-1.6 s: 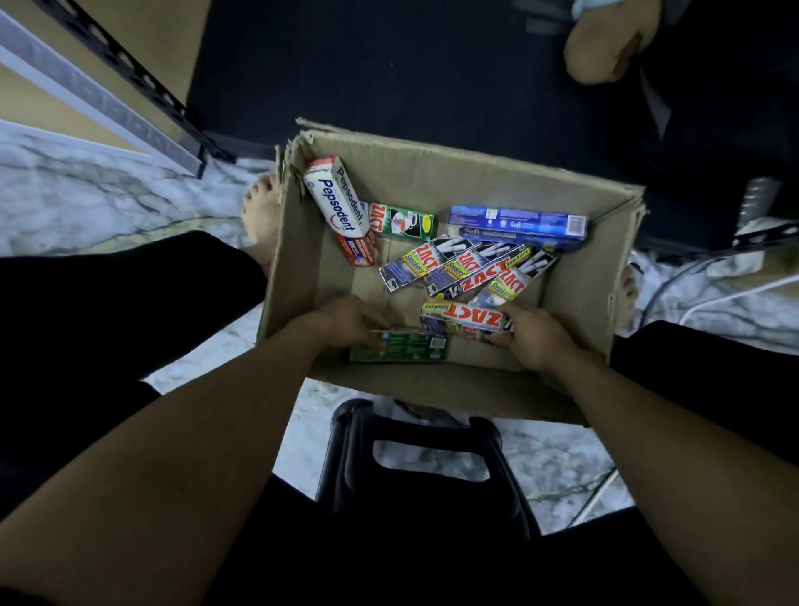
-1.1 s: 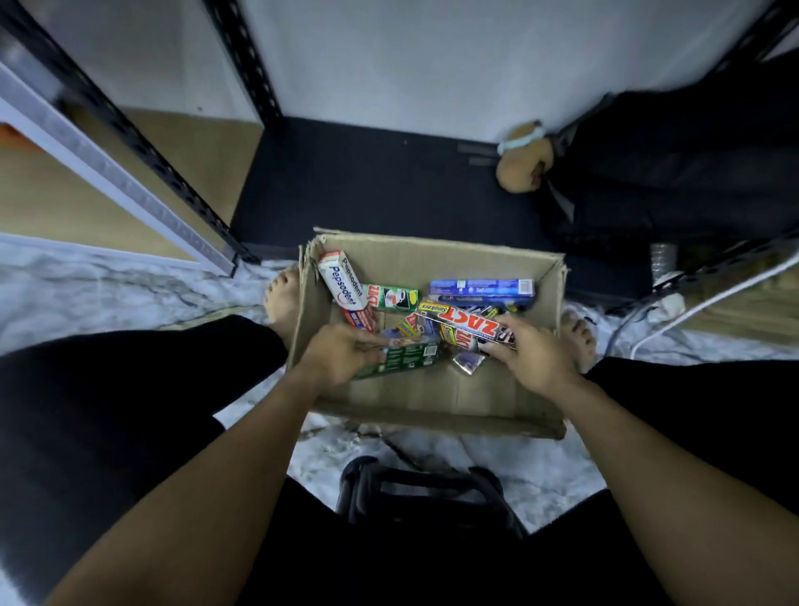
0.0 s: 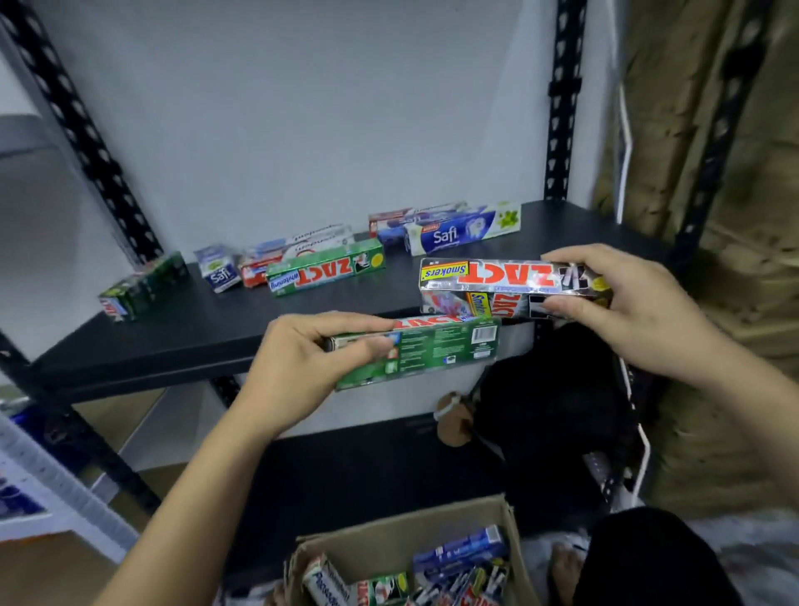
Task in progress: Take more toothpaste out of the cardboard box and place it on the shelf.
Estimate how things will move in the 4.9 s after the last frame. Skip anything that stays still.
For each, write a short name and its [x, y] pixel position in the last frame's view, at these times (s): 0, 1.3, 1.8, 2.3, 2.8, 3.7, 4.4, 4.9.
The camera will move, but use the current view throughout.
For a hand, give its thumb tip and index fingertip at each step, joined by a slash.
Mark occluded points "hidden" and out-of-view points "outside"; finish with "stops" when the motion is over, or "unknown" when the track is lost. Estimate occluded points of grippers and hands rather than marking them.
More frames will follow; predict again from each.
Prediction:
green Zact toothpaste box: [415, 349] [481, 244] [484, 238] stops
Zact Smokers toothpaste box: [512, 286] [571, 223] [543, 211] [540, 204] [547, 207] stops
white and red Pepsodent toothpaste box: [326, 584] [326, 584] [326, 584] [326, 584] [326, 584] [326, 584] [333, 587] [341, 591]
left hand: [387, 344]/[391, 328] [457, 236]/[466, 228] [454, 241]/[455, 226] [447, 240]/[447, 226] [449, 266]/[436, 252] outside/[371, 602] outside/[333, 583] [339, 604]/[319, 561]
right hand: [548, 301]/[545, 259] [579, 241]/[592, 217] [555, 231]/[554, 198] [548, 222]/[552, 189] [541, 246]/[551, 234] [461, 595]/[458, 567] [481, 584]/[472, 548] [483, 571]/[476, 545]

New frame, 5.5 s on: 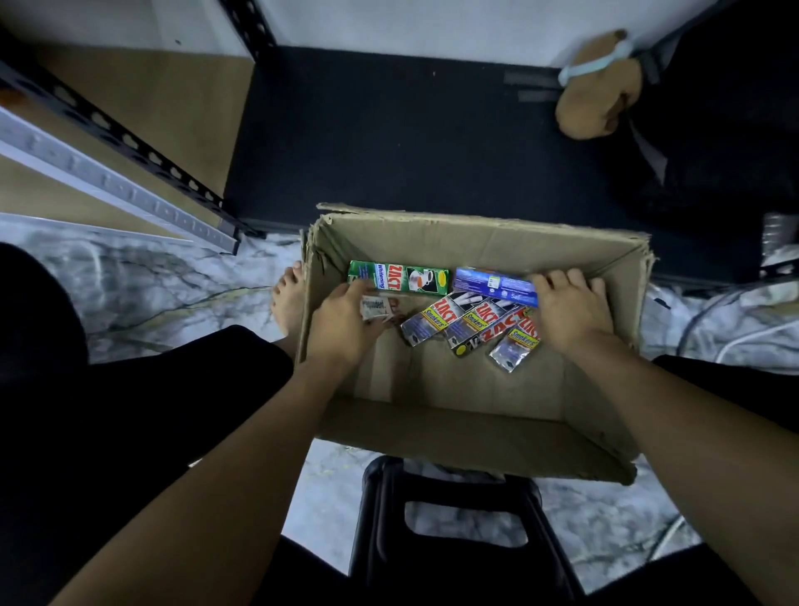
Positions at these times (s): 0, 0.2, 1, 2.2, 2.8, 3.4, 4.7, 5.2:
blue Safi toothpaste box: [502, 287] [486, 292] [497, 305] hidden hidden hidden hidden hidden
right hand: [537, 310]/[538, 278] [510, 324]/[513, 284] [528, 348]/[529, 303] unknown

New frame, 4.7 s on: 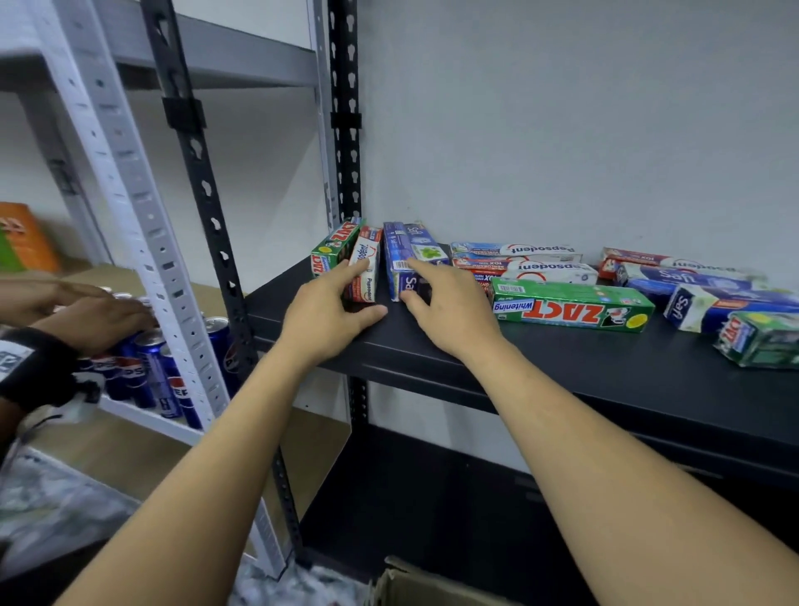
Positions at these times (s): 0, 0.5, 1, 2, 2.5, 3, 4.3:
left hand: [385, 308]/[364, 256] [424, 450]/[417, 407] outside outside outside outside outside
right hand: [404, 287]/[411, 251] [449, 424]/[440, 395] outside outside outside outside outside

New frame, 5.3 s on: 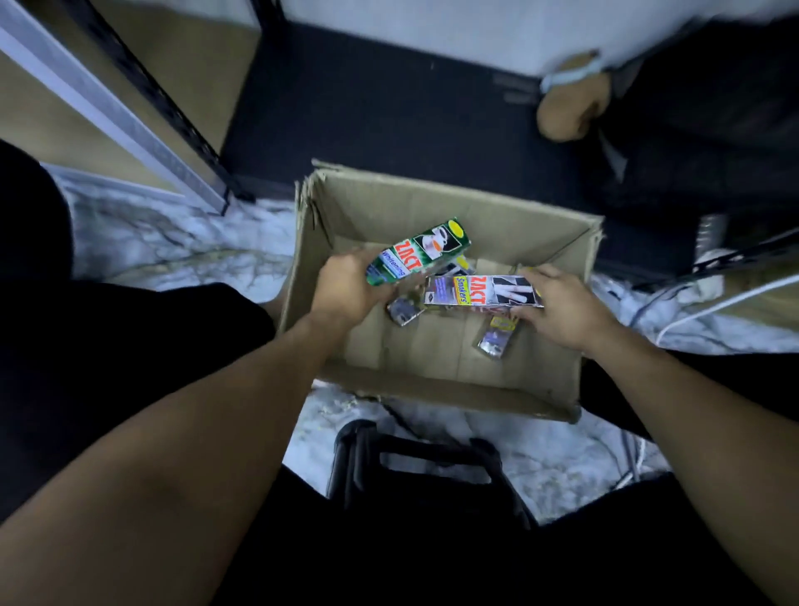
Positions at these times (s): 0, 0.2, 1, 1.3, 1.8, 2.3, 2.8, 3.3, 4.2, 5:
green Zact toothpaste box: [417, 252] [440, 194] hidden hidden hidden hidden hidden hidden hidden hidden
Zact Smokers toothpaste box: [483, 292] [525, 247] hidden hidden hidden hidden hidden hidden hidden hidden
Zact Smokers toothpaste box: [422, 296] [422, 296] [422, 296] [422, 296] [422, 296] [422, 296] [422, 296] [422, 296] [422, 296] [442, 285]
Zact Smokers toothpaste box: [501, 327] [501, 327] [501, 327] [501, 327] [501, 327] [501, 327] [501, 327] [501, 327] [501, 327] [511, 307]
left hand: [398, 289]/[388, 254] [398, 243]/[403, 190] unknown
right hand: [512, 312]/[518, 275] [559, 277]/[577, 233] unknown

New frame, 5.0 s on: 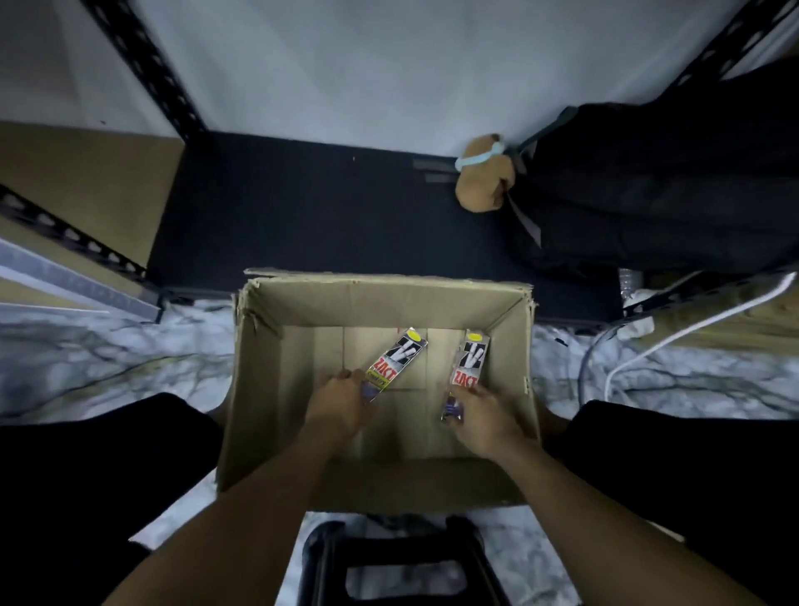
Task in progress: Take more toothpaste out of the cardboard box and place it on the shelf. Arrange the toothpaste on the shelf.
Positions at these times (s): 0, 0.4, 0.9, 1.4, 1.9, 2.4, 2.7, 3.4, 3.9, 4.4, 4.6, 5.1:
Zact Smokers toothpaste box: [393, 362] [390, 361] [380, 362] [357, 381] [352, 383] [294, 365] hidden hidden hidden hidden hidden hidden
Zact Smokers toothpaste box: [464, 374] [462, 371] [463, 368] [463, 369] [436, 384] [486, 368] hidden hidden hidden hidden hidden hidden
left hand: [377, 402]/[366, 379] [377, 403]/[360, 379] [366, 396]/[353, 378] [337, 422]/[321, 400] [341, 422]/[322, 398] [269, 406]/[259, 359] [112, 406]/[37, 266] unknown
right hand: [446, 419]/[450, 389] [445, 419]/[449, 390] [435, 408]/[468, 370] [446, 408]/[476, 370] [448, 411]/[448, 379] [504, 387]/[509, 329] [663, 361]/[708, 229] unknown

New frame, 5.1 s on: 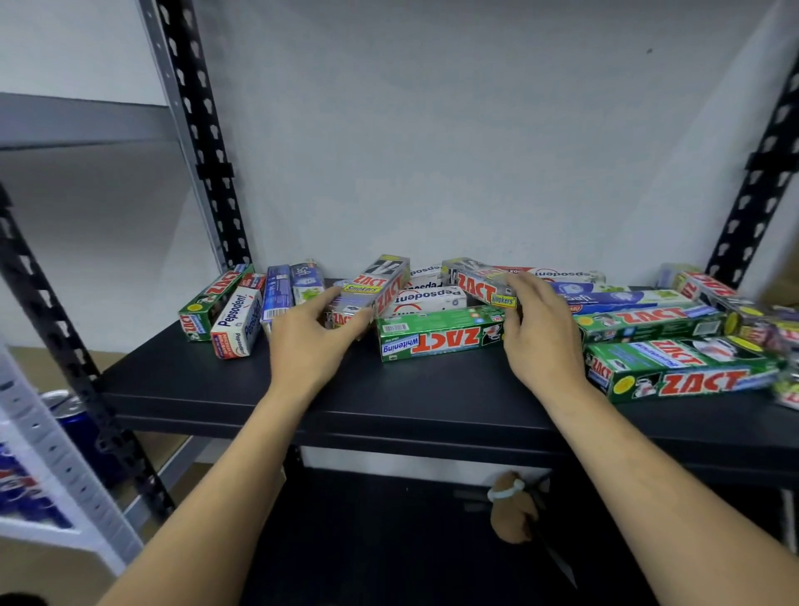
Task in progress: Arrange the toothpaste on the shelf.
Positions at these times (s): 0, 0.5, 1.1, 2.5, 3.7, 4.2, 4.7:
white and red Pepsodent toothpaste box: [238, 317] [238, 317] [238, 317] [238, 317] [220, 326] [218, 340] [215, 357]
blue Safi toothpaste box: [277, 294] [277, 294] [277, 294] [277, 294] [288, 315] [302, 322] [341, 307]
Zact Smokers toothpaste box: [371, 290] [370, 290] [362, 296] [352, 278] stops
left hand: [368, 305]/[334, 284] [373, 307]/[345, 281] [211, 299]/[210, 291] [227, 310]/[210, 288] [217, 350]/[207, 336] [207, 369]/[186, 333] [190, 389]/[175, 352]
right hand: [515, 309]/[513, 275] [497, 315]/[507, 281] [397, 326]/[395, 305] [389, 317]/[369, 296] [282, 345]/[284, 310] [306, 340]/[313, 305] [357, 315]/[358, 282]

